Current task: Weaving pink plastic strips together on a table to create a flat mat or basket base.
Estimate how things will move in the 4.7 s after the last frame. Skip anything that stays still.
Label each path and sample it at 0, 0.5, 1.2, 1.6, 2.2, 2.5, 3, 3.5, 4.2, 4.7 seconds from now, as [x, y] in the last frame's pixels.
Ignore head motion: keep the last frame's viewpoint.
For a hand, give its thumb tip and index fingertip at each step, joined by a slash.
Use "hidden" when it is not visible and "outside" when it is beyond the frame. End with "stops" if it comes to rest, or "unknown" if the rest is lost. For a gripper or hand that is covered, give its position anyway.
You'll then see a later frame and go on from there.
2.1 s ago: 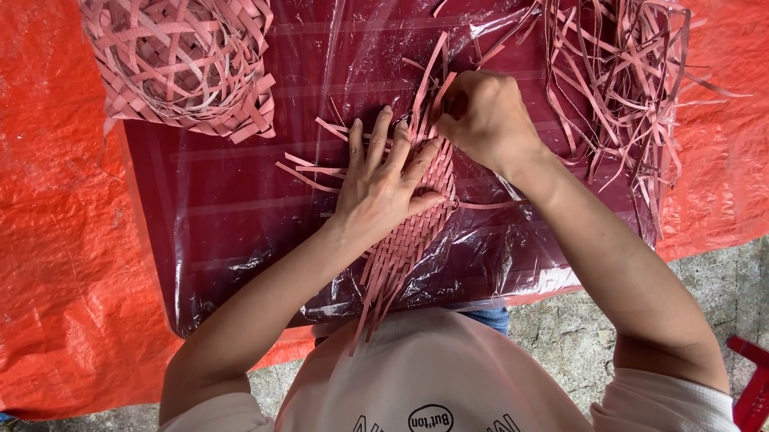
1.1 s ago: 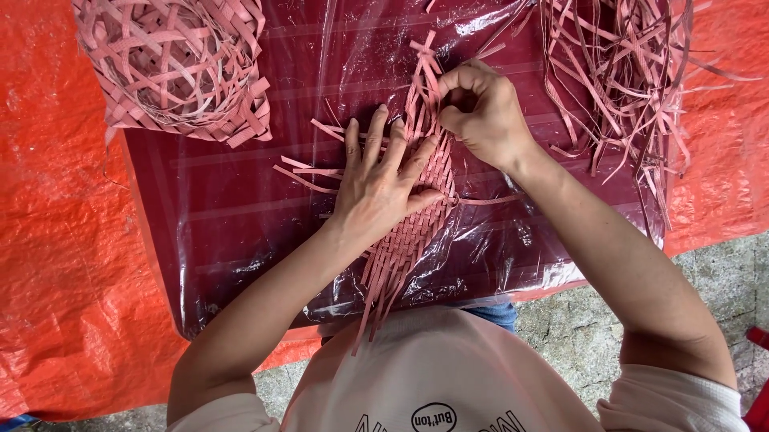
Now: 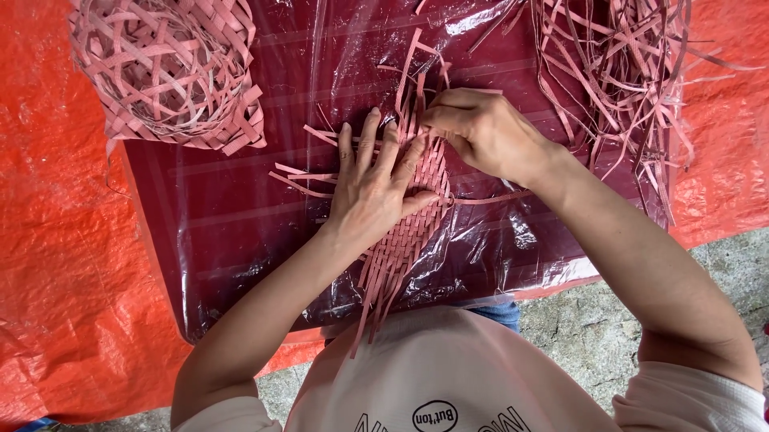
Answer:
pink plastic weaving strip: [422, 98] [410, 103] [399, 127] [397, 129] [390, 130] [392, 133] [417, 119] [408, 104] [421, 103] [410, 93]
left hand: [438, 194]/[424, 138] [440, 198]/[426, 132] [441, 199]/[409, 132] [443, 201]/[410, 125] [439, 195]/[411, 129] stops
right hand: [428, 132]/[431, 134] [446, 123]/[430, 137] [430, 110]/[422, 125] [450, 119]/[422, 115] [407, 132]/[407, 129] [428, 118]/[415, 127] [429, 119]/[424, 121] [420, 120]/[423, 120] [441, 112]/[428, 113] [429, 104]/[420, 112]

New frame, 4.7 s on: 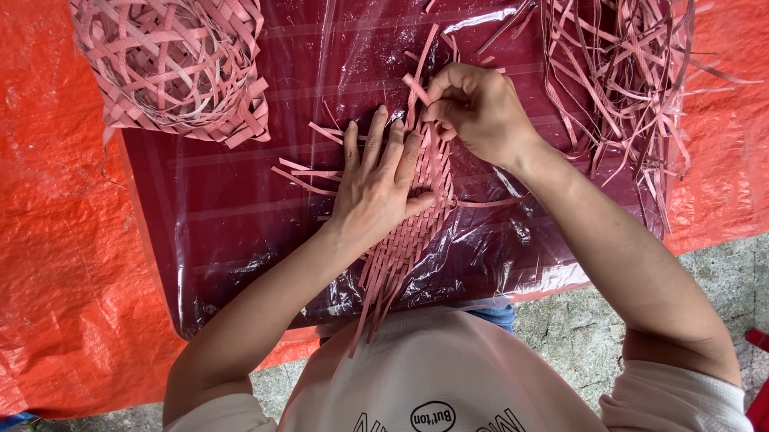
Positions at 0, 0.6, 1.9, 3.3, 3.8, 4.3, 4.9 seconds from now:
pink plastic weaving strip: [421, 92] [401, 126] [399, 110] [411, 112] [411, 113] [414, 121] [391, 101]
left hand: [441, 200]/[415, 132] [447, 198]/[415, 132] [441, 184]/[412, 134] [437, 182]/[412, 131] [436, 181]/[410, 129] [436, 181]/[409, 129] [427, 176]/[408, 132]
right hand: [438, 104]/[430, 112] [435, 112]/[411, 119] [437, 113]/[420, 118] [424, 112]/[422, 116] [429, 114]/[423, 106] [429, 118]/[423, 111] [434, 159]/[409, 159]

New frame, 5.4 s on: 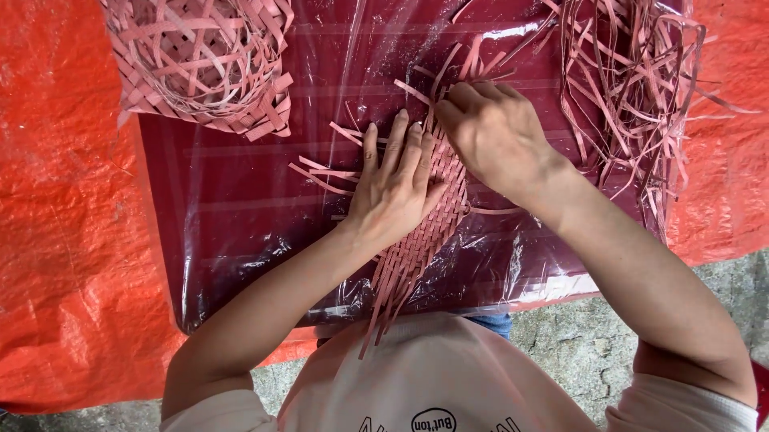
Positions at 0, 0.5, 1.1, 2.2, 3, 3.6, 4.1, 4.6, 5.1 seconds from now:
pink plastic weaving strip: [418, 95] [424, 93] [427, 95] [433, 106] [423, 117] [427, 109] [456, 101] [437, 89] [436, 96]
right hand: [475, 117]/[443, 116] [474, 112]/[461, 121] [444, 110]/[434, 96] [467, 113]/[445, 113] [450, 109]/[443, 119] [456, 113]/[440, 103] [467, 108]/[460, 102] [449, 129]/[435, 90] [455, 144]/[434, 89]

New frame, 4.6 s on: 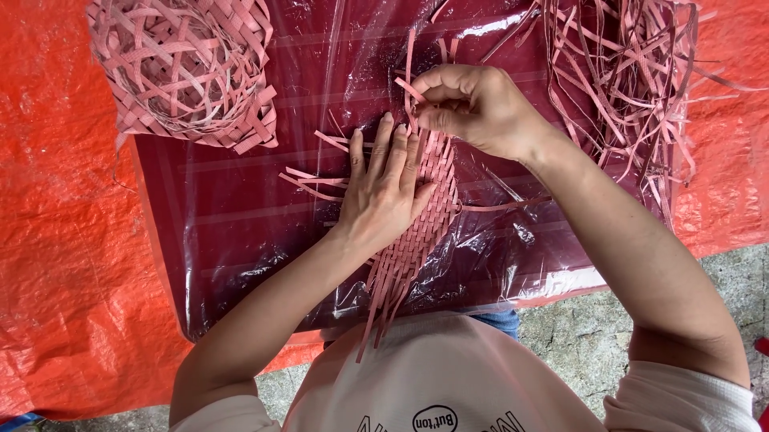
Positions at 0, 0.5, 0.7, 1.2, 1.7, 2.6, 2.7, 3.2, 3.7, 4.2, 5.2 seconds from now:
pink plastic weaving strip: [412, 91] [413, 98] [410, 95] [411, 92] [411, 102] [411, 94] [408, 105] [407, 97] [412, 95] [401, 120] [401, 126]
right hand: [426, 130]/[410, 93] [436, 144]/[410, 92] [430, 116]/[405, 83] [439, 120]/[411, 99] [430, 108]/[425, 107] [436, 107]/[412, 101] [443, 109]/[410, 101] [453, 109]/[418, 99] [438, 116]/[420, 106] [426, 111]/[420, 116] [434, 147]/[424, 131]

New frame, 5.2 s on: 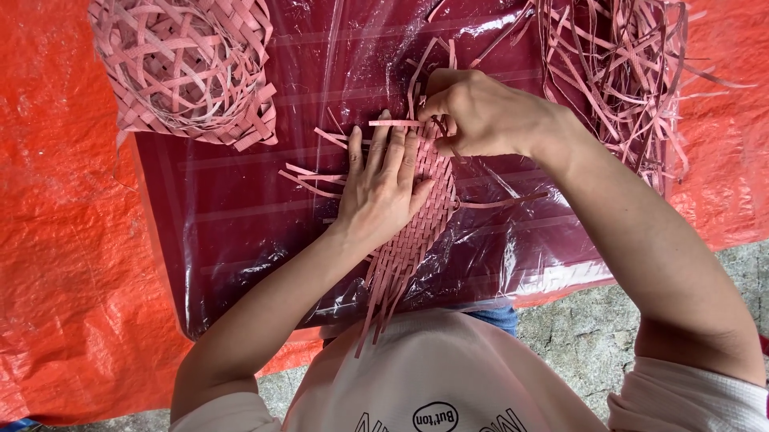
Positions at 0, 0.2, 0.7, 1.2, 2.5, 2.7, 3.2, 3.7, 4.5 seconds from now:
pink plastic weaving strip: [399, 122] [401, 119] [394, 112] [394, 112] [398, 102] [403, 105] [403, 104] [399, 102] [430, 97]
right hand: [431, 143]/[422, 127] [424, 122]/[419, 120] [432, 105]/[410, 107] [434, 134]/[402, 140] [428, 104]/[411, 104] [432, 110]/[412, 105] [433, 105]/[417, 100] [416, 114]/[416, 111] [432, 107]/[433, 109]

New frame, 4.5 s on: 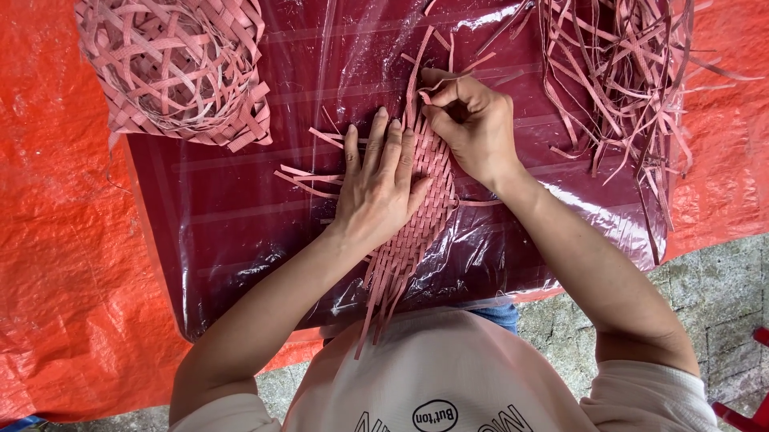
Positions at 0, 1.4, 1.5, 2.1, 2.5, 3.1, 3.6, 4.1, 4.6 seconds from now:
pink plastic weaving strip: [425, 97] [398, 91] [394, 90] [393, 115] [390, 114] [396, 115] [397, 119] [389, 119] [386, 115]
left hand: [435, 180]/[409, 131] [435, 179]/[408, 131] [434, 179]/[408, 130] [434, 179]/[409, 131] [432, 179]/[408, 138] [400, 174]/[406, 130] stops
right hand: [428, 106]/[429, 108] [420, 97]/[404, 90] [417, 96]/[405, 94] [435, 110]/[417, 109] [439, 114]/[403, 115] [426, 119]/[412, 117] [447, 122]/[415, 120] [463, 150]/[453, 128] [442, 112]/[393, 120]

